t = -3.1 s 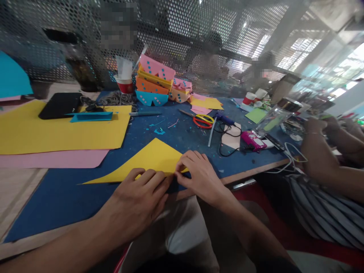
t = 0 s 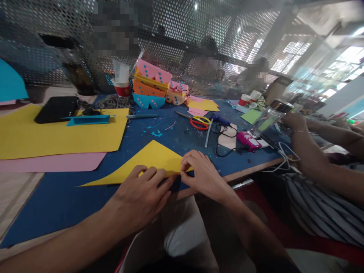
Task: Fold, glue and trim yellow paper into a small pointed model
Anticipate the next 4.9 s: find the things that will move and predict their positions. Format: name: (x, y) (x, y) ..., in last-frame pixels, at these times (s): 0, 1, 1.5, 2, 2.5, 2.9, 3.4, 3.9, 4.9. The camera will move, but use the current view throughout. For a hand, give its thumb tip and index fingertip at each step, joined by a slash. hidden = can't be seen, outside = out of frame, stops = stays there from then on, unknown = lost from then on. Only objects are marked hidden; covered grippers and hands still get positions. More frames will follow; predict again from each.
left hand: (168, 189)/(174, 178) (170, 188)/(175, 177) (170, 190)/(176, 176) (168, 190)/(176, 176) (169, 188)/(171, 181) (162, 193)/(166, 181) (150, 205)/(158, 186) (142, 214)/(150, 188) (117, 188)/(126, 178)
right hand: (185, 171)/(184, 172) (191, 169)/(189, 170) (198, 169)/(192, 166) (206, 169)/(194, 166) (175, 169)/(167, 168) (169, 168)/(163, 171) stops

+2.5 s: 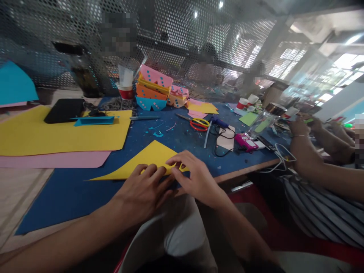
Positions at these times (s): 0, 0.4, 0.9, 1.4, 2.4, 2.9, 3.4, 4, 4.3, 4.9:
left hand: (170, 186)/(171, 179) (163, 189)/(167, 178) (151, 201)/(159, 183) (144, 208)/(152, 185) (121, 183)/(130, 174) (128, 179)/(123, 184) (124, 179)/(119, 183) (117, 178)/(109, 183) (112, 179)/(105, 184) (107, 179)/(96, 186)

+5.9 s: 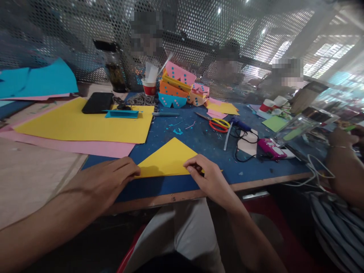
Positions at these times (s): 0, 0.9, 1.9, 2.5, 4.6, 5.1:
left hand: (124, 176)/(137, 180) (149, 203)/(154, 178) (166, 213)/(162, 179) (157, 212)/(156, 181) unknown
right hand: (188, 166)/(184, 168) (189, 167)/(184, 169) (188, 166)/(184, 168) (188, 167)/(183, 168) (183, 172)/(181, 173) (181, 175)/(181, 177)

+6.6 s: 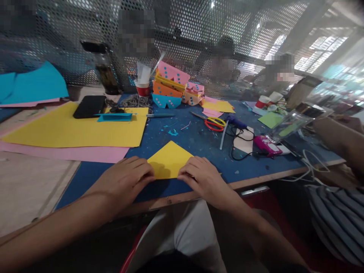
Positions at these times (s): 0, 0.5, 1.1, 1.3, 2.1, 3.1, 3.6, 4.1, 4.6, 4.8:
left hand: (152, 174)/(149, 179) (150, 172)/(147, 176) (144, 173)/(141, 178) (136, 175)/(136, 179) (137, 174)/(132, 178) (137, 177)/(127, 177) (134, 173)/(130, 178) (126, 181)/(137, 188) (146, 197)/(158, 182) (152, 201)/(159, 180)

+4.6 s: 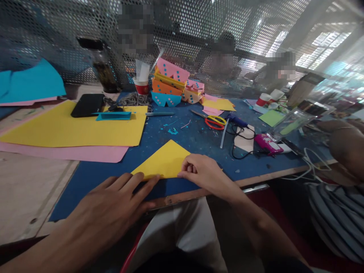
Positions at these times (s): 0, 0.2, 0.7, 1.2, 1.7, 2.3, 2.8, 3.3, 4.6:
left hand: (146, 197)/(158, 181) (152, 200)/(159, 179) (164, 220)/(166, 180) (164, 215)/(163, 179) (161, 214)/(164, 178) (164, 216)/(164, 180) (162, 215)/(164, 180) (166, 211)/(171, 181) (165, 204)/(177, 179)
right hand: (178, 173)/(183, 174) (179, 173)/(183, 174) (179, 173)/(184, 175) (185, 174)/(188, 175) (193, 173)/(196, 175) (198, 172)/(202, 173) (202, 171)/(205, 172) (205, 170)/(207, 171) (209, 169)/(207, 166)

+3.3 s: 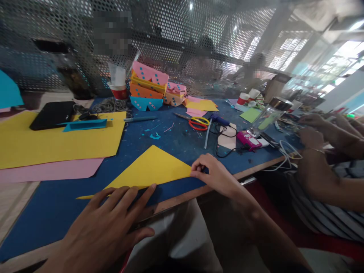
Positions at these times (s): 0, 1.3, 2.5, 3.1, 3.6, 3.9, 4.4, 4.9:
left hand: (150, 223)/(156, 189) (151, 214)/(162, 185) (153, 211)/(165, 180) stops
right hand: (192, 173)/(192, 173) (195, 170)/(192, 169) (173, 173)/(175, 168) (175, 174)/(176, 167) (178, 172)/(180, 167) (180, 173)/(180, 167) (192, 171)/(186, 165) (205, 166)/(198, 161)

